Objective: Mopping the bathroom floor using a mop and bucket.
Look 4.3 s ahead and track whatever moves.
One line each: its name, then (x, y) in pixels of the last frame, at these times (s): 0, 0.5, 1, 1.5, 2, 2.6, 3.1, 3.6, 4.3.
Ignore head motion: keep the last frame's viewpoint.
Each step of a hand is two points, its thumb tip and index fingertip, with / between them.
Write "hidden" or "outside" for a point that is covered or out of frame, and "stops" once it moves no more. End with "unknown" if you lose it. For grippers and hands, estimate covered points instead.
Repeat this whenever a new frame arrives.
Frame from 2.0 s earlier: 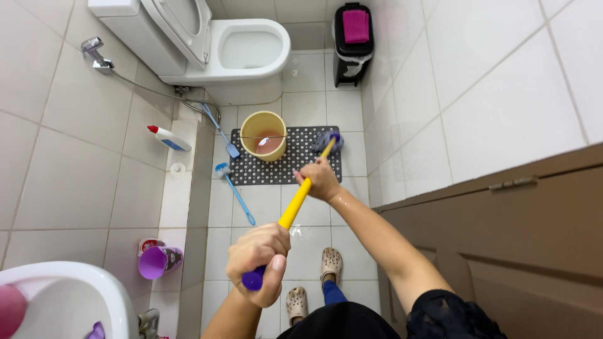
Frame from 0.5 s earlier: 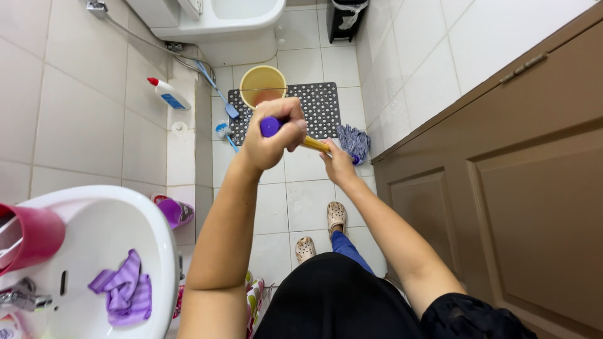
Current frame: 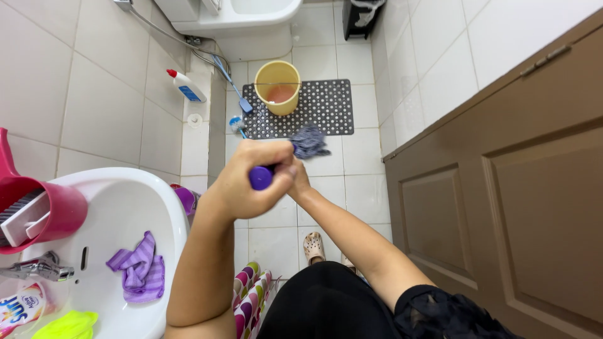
string mop with yellow handle and purple grip: (285, 160) (305, 188) (366, 189) (306, 165) (268, 116) (283, 37) outside outside outside
left hand: (289, 172)/(274, 173) (355, 206)/(338, 215) (370, 204)/(355, 211) (322, 176)/(296, 182) (271, 55)/(261, 64) outside outside outside outside
right hand: (273, 164)/(275, 160) (297, 175)/(302, 182) (363, 188)/(366, 179) (302, 181)/(305, 167) (278, 129)/(273, 121) (277, 81)/(265, 68) (256, 27)/(249, 23) outside (282, 8)/(280, 16)

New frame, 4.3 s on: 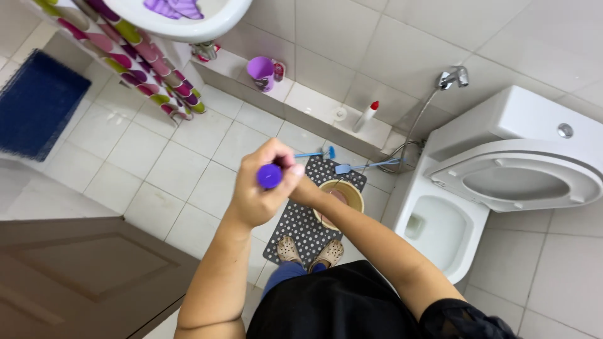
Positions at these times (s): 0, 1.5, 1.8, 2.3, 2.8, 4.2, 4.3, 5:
string mop with yellow handle and purple grip: (273, 174) (253, 215) (257, 207) (252, 187) (250, 186) (185, 124) (173, 113) (108, 177)
left hand: (302, 170)/(291, 169) (268, 222)/(255, 236) (289, 202)/(280, 212) (277, 166)/(270, 175) (255, 208)/(249, 217) (148, 105)/(152, 121) (131, 83)/(132, 97) (46, 135)/(58, 150)
right hand: (270, 180)/(267, 176) (244, 217)/(237, 214) (240, 221)/(243, 218) (249, 210)/(248, 203) (257, 169)/(256, 167) (206, 136)/(195, 120) (191, 119)/(186, 112) (125, 154)/(113, 167)

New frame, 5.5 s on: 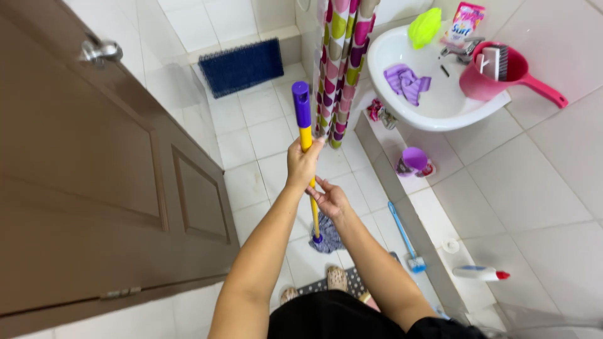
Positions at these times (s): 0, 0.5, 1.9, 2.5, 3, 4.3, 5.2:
string mop with yellow handle and purple grip: (311, 181) (353, 155) (289, 197) (282, 187) (237, 178) (302, 162) (278, 165)
left hand: (322, 140)/(317, 147) (372, 140)/(368, 139) (275, 189)/(274, 195) (267, 181)/(268, 188) (234, 165)/(236, 173) (310, 155)/(307, 159) (287, 144)/(284, 147)
right hand: (324, 179)/(313, 178) (354, 154)/(342, 151) (301, 193)/(303, 192) (297, 189)/(295, 181) (237, 182)/(236, 176) (309, 174)/(306, 165) (281, 175)/(278, 169)

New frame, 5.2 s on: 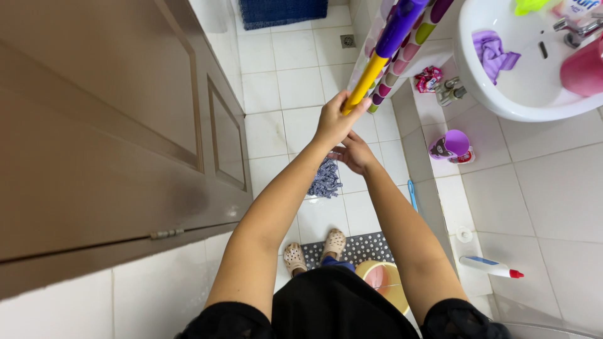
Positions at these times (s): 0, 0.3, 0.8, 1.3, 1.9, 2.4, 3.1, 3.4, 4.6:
string mop with yellow handle and purple grip: (341, 122) (340, 119) (316, 111) (305, 67) (299, 91) (314, 69) (358, 25) (349, 29) (340, 17)
left hand: (368, 102)/(359, 104) (352, 101)/(359, 109) (330, 69)/(331, 88) (308, 45)/(312, 57) (306, 65)/(308, 84) (334, 52)/(325, 60) (377, 11)/(377, 13) (364, 14)/(359, 18) (340, 38)/(331, 37)
right hand: (338, 134)/(333, 127) (343, 125)/(330, 122) (317, 117)/(303, 118) (302, 86)/(295, 85) (290, 118)/(290, 107) (297, 102)/(295, 101) (346, 48)/(347, 39) (350, 54)/(351, 51) outside

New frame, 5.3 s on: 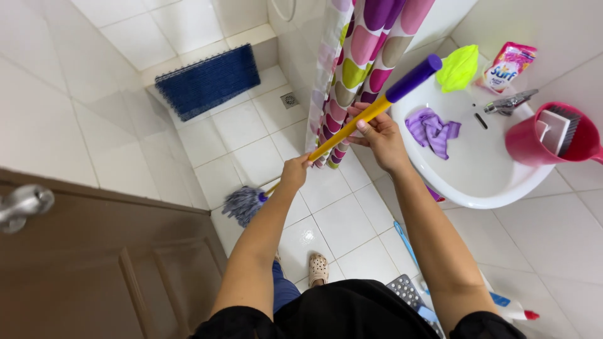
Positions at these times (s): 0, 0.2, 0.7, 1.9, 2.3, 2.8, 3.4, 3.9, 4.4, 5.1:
string mop with yellow handle and purple grip: (322, 151) (321, 133) (275, 93) (224, 79) (279, 44) (255, 19) (195, 39) (250, 1) outside (282, 41)
left hand: (311, 160)/(311, 151) (313, 146)/(316, 138) (283, 109)/(283, 100) (232, 100)/(232, 96) (283, 68)/(285, 61) (270, 42)/(275, 34) (200, 62)/(202, 57) (257, 29)/(258, 27) (262, 11)/(269, 2) (288, 64)/(288, 57)
right hand: (359, 119)/(355, 104) (341, 100)/(336, 89) (255, 66)/(255, 56) (231, 36)/(230, 30) outside outside (203, 4)/(203, 1) outside outside (276, 15)/(282, 11)

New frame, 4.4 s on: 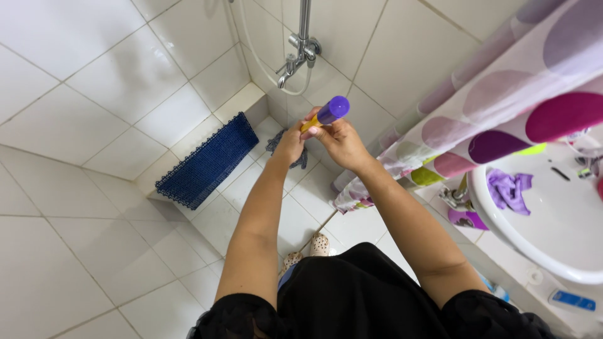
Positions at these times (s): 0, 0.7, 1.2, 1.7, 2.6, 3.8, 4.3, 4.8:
string mop with yellow handle and purple grip: (307, 127) (363, 186) (458, 270) outside outside outside outside outside
left hand: (304, 133)/(308, 121) (356, 187)/(351, 177) (440, 271)/(433, 257) outside outside outside outside outside
right hand: (311, 129)/(307, 120) (383, 193)/(387, 186) (494, 284)/(500, 281) outside outside outside outside outside

